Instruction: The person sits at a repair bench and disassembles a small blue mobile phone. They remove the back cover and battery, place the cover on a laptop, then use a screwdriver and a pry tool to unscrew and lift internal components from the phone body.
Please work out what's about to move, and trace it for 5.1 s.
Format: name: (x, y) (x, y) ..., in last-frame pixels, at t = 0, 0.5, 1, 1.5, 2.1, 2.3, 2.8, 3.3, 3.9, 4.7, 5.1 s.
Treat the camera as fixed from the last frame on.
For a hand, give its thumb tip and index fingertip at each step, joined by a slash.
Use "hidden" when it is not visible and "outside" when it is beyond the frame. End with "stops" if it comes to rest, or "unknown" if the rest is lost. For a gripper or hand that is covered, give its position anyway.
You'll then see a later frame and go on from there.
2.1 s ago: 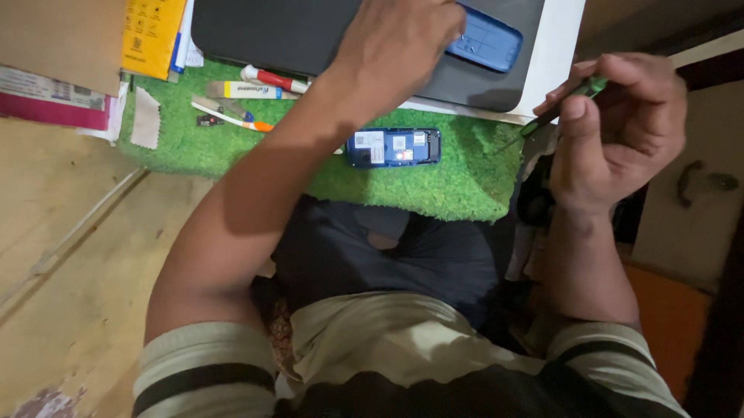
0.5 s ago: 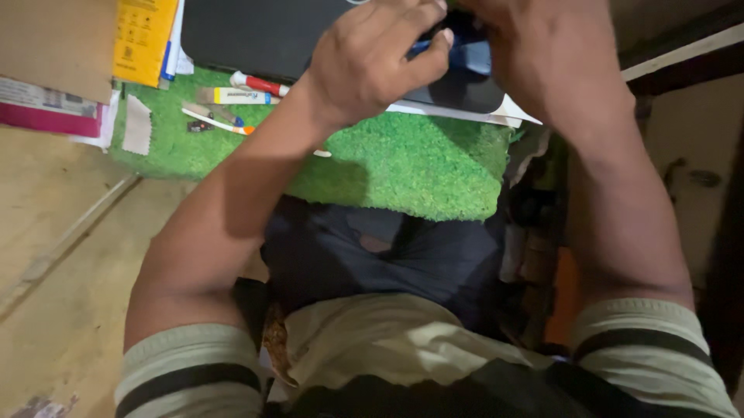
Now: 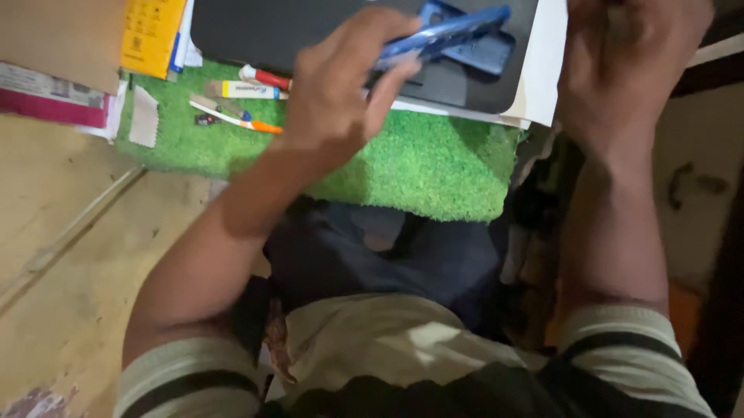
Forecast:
blue mobile phone body: (439, 36) (387, 146) (392, 143) (415, 144) (422, 138) (422, 138) (423, 130) (399, 159) (411, 137) (398, 167) (394, 165)
green and black screwdriver: hidden (488, 114) (493, 123) (427, 141) hidden hidden hidden hidden hidden hidden (386, 161)
left hand: (410, 70)/(408, 29) (384, 173)/(384, 120) (375, 178)/(380, 107) (383, 185)/(388, 111) (386, 176)/(394, 120) (383, 172)/(394, 124) (381, 167)/(392, 133) (380, 172)/(388, 140) (380, 174)/(392, 141) (391, 175)/(390, 156) (393, 177)/(391, 152)
right hand: (582, 8)/outside (491, 115)/(531, 74) (490, 124)/(529, 86) (431, 144)/(455, 103) (397, 170)/(405, 152) (397, 179)/(384, 166) (395, 166)/(376, 159) (408, 154)/(384, 148) (384, 178)/(382, 150) (403, 175)/(384, 163) (401, 177)/(387, 160)

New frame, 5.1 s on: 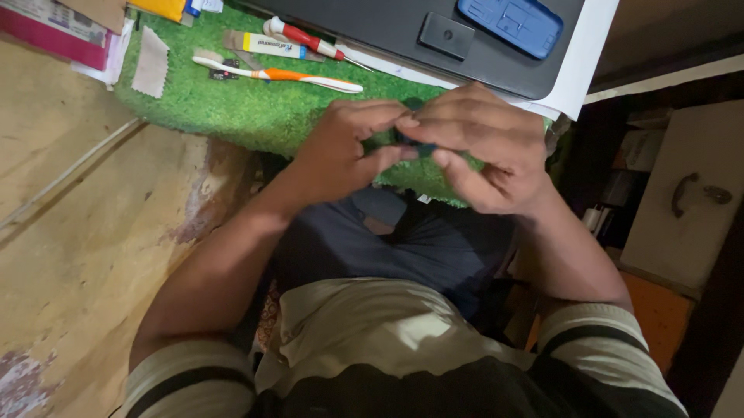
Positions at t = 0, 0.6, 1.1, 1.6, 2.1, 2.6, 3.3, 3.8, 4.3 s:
blue mobile phone body: (418, 146) (438, 128) stops
green and black screwdriver: (418, 139) (428, 124) (441, 118) (495, 99) (502, 106) (505, 108) (515, 110) (581, 96) (596, 85)
left hand: (419, 158)/(418, 132) (401, 157)/(403, 135) (403, 152)/(395, 146) (400, 150)/(394, 141) (401, 148)/(405, 132) (396, 142)/(400, 130) (380, 144)/(375, 137) (398, 108)/(390, 109) (469, 16)/(491, 13)
right hand: (431, 158)/(421, 138) (444, 113)/(435, 91) (463, 108)/(460, 84) (524, 92)/(537, 55) (526, 90)/(533, 55) (528, 89)/(535, 57) (543, 88)/(554, 55) (620, 75)/(645, 41) (631, 74)/(661, 41)

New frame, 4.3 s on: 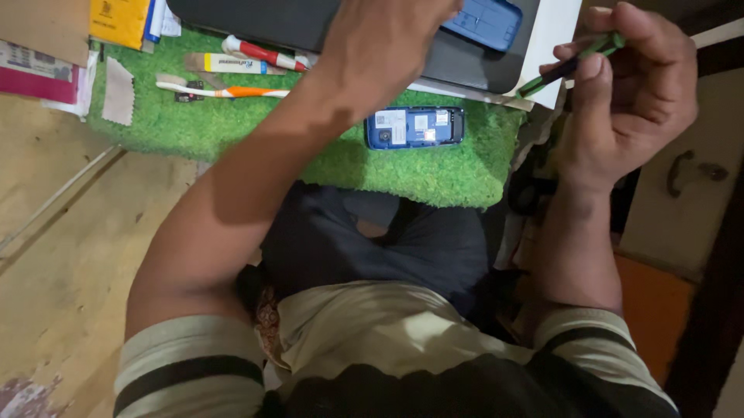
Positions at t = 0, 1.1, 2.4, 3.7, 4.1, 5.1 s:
blue mobile phone body: (415, 128) (416, 130) (413, 141) (401, 141) (410, 140) (414, 137)
green and black screwdriver: (561, 71) (393, 112) hidden hidden hidden (399, 97)
left hand: (429, 10)/(452, 5) (402, 160)/(375, 114) (402, 169)/(385, 109) (394, 172)/(382, 124) (384, 167)/(375, 123) (385, 164)/(373, 121)
right hand: (595, 56)/(622, 19) (398, 121)/(416, 89) (390, 121)/(373, 100) (373, 114)/(369, 82) (386, 107)/(387, 69) (400, 108)/(387, 72)

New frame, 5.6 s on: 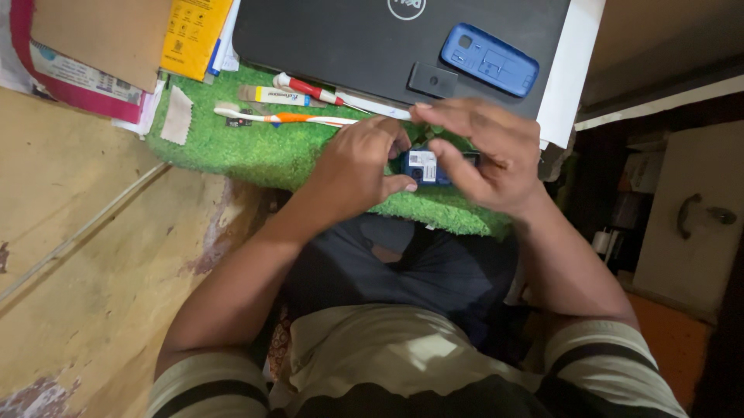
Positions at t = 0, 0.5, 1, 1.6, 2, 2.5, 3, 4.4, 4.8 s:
green and black screwdriver: (427, 135) (430, 139) (434, 135) (434, 136) (433, 132) (422, 145) (431, 137) (497, 140) (510, 146)
left hand: (413, 191)/(399, 148) (413, 189)/(400, 148) (413, 189)/(398, 151) (414, 187)/(400, 145) (413, 186)/(402, 145) (413, 185)/(400, 147) (411, 186)/(400, 147) (412, 178)/(403, 143) (423, 177)/(409, 134)
right hand: (433, 144)/(428, 115) (426, 146)/(433, 119) (434, 143)/(437, 122) (447, 142)/(436, 117) (434, 133)/(435, 103) (428, 148)/(427, 129) (435, 145)/(436, 127) (505, 137)/(513, 112) (535, 134)/(545, 103)

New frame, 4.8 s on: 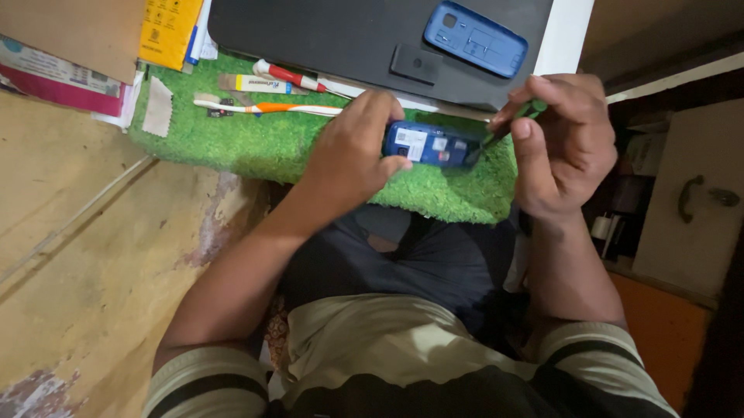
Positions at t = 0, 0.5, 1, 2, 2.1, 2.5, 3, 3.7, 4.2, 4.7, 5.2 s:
blue mobile phone body: (432, 145) (426, 134) (427, 126) (429, 147) (429, 147) (429, 147) (427, 154) stops
green and black screwdriver: (499, 132) (449, 131) (482, 142) (547, 163) (545, 161) (544, 139) (542, 131) (522, 135) (517, 130) (516, 130) (500, 127)
left hand: (413, 166)/(395, 122) (395, 132)/(405, 115) (403, 123)/(401, 102) (398, 106)/(386, 103) (444, 58)/(434, 59) (450, 49)/(457, 47) (439, 189)/(435, 134) (441, 189)/(430, 134) (440, 188)/(428, 138) stops
right hand: (525, 119)/(534, 86) (453, 147)/(442, 112) (441, 153)/(456, 126) (509, 138)/(521, 108) (524, 111)/(532, 100) (601, 80)/(596, 84) (548, 131)/(574, 100) (519, 140)/(549, 107) (509, 131)/(539, 90) (508, 132)/(540, 93) (495, 123)/(497, 98)

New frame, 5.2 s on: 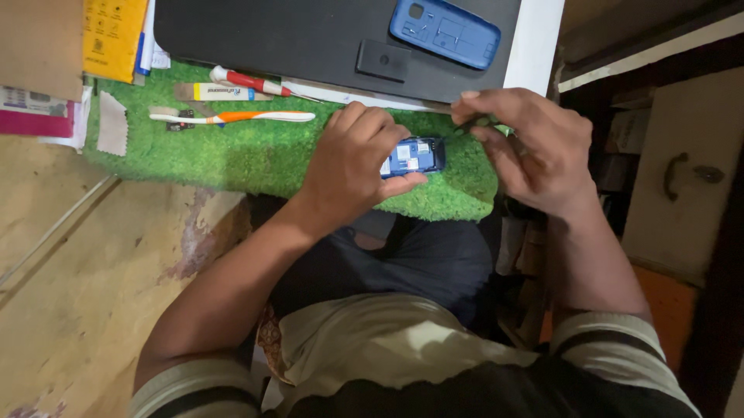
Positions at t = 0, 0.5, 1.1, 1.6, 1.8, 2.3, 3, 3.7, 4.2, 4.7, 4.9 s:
blue mobile phone body: (401, 158) (402, 157) (398, 156) (399, 156) (400, 155) (400, 154) (428, 151) (409, 152) (396, 153) stops
green and black screwdriver: (477, 123) (468, 124) (471, 126) (471, 123) (478, 108) (474, 108) (485, 104) (525, 101) (540, 94) (515, 97) (518, 97)
left hand: (422, 186)/(403, 138) (422, 186)/(403, 134) (418, 187)/(401, 136) (419, 185)/(402, 136) (421, 183)/(402, 133) (419, 183)/(403, 134) (434, 148)/(431, 126) (438, 133)/(439, 124) (439, 31)/(436, 31) (409, 20)/(409, 25) (421, 51)/(410, 41)
right hand: (471, 119)/(471, 93) (468, 124)/(462, 97) (442, 149)/(463, 104) (444, 126)/(464, 91) (465, 128)/(464, 89) (485, 113)/(473, 72) (475, 102)/(492, 61) (530, 91)/(551, 68) (559, 84)/(586, 52) (529, 89)/(550, 67) (530, 89)/(551, 68)

